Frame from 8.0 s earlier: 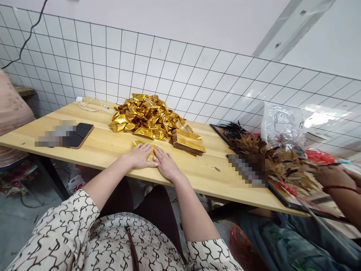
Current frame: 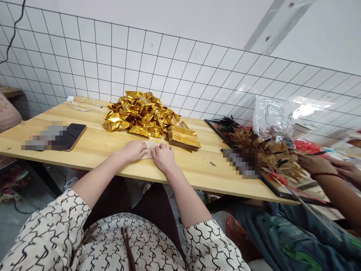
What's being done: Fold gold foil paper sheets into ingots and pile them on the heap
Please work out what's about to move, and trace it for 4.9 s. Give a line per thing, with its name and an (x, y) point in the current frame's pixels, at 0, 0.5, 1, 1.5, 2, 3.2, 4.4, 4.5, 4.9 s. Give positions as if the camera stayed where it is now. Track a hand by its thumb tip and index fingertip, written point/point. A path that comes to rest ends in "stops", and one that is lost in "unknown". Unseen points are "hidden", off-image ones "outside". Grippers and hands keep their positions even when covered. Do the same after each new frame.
gold foil paper sheet: (148, 150) (147, 148) (144, 144) (145, 147) (144, 147) stops
left hand: (146, 150)/(144, 153) (146, 151)/(144, 149) (147, 152)/(148, 148) (141, 157)/(137, 149) (137, 155)/(134, 151) (135, 143)/(134, 145) (144, 153)/(149, 149) (143, 154)/(149, 150) (134, 148)/(137, 146)
right hand: (151, 148)/(154, 150) (149, 147)/(151, 150) (144, 150)/(141, 147) (151, 157)/(150, 149) (154, 156)/(152, 148) (155, 145)/(155, 147) (140, 149)/(139, 144) (138, 151)/(139, 144) (145, 153)/(149, 146)

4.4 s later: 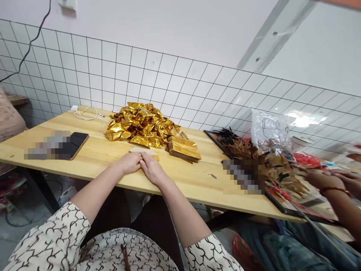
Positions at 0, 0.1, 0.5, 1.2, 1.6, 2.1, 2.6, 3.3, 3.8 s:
left hand: (143, 163)/(148, 159) (142, 164)/(148, 160) (134, 157)/(136, 156) (132, 156)/(135, 156) (133, 155)/(134, 157) (131, 156)/(136, 157) (130, 156)/(135, 157) (132, 156)/(137, 157) (133, 152)/(136, 153)
right hand: (140, 159)/(138, 154) (138, 161)/(139, 154) (145, 164)/(149, 157) (148, 164)/(150, 157) (145, 163)/(146, 155) (135, 161)/(135, 154) (144, 162)/(147, 155) (138, 159)/(137, 160) (139, 159)/(137, 160)

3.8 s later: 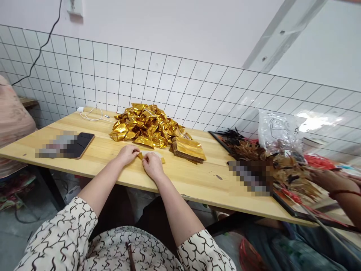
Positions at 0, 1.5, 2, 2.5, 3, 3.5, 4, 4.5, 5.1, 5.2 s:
gold foil paper sheet: (143, 156) (148, 156) (151, 157) (152, 158) (150, 160) stops
left hand: (137, 153)/(140, 154) (140, 155)/(142, 158) (142, 157)/(143, 160) (142, 157)/(143, 159) (147, 159)/(143, 160) (148, 161)/(143, 159) (150, 160)/(143, 160) (149, 161)/(142, 160) stops
right hand: (143, 159)/(141, 160) (142, 165)/(138, 162) (157, 167)/(153, 164) (160, 162)/(155, 161) (153, 164)/(149, 167) (154, 161)/(152, 164) (153, 160)/(155, 163) (149, 159)/(154, 160) (152, 159)/(155, 160) (153, 159)/(156, 160)

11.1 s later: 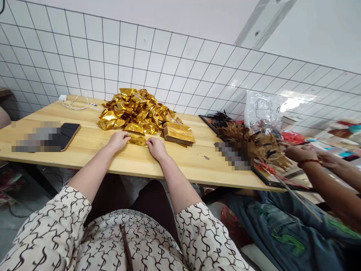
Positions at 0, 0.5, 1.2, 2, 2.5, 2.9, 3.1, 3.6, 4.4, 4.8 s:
left hand: (129, 138)/(129, 140) (130, 141)/(131, 142) (132, 143)/(131, 142) (139, 150)/(142, 144) (141, 155)/(142, 141) (137, 154)/(135, 141) (131, 148)/(131, 142) (127, 144)/(128, 144) (128, 143)/(131, 142) (129, 137)/(132, 138)
right hand: (145, 141)/(144, 144) (145, 143)/(140, 143) (145, 146)/(137, 147) (149, 145)/(142, 147) (135, 147)/(134, 139) (143, 147)/(138, 143) (146, 147)/(142, 146) (148, 145)/(148, 147) (148, 144)/(147, 146) (146, 140)/(146, 144)

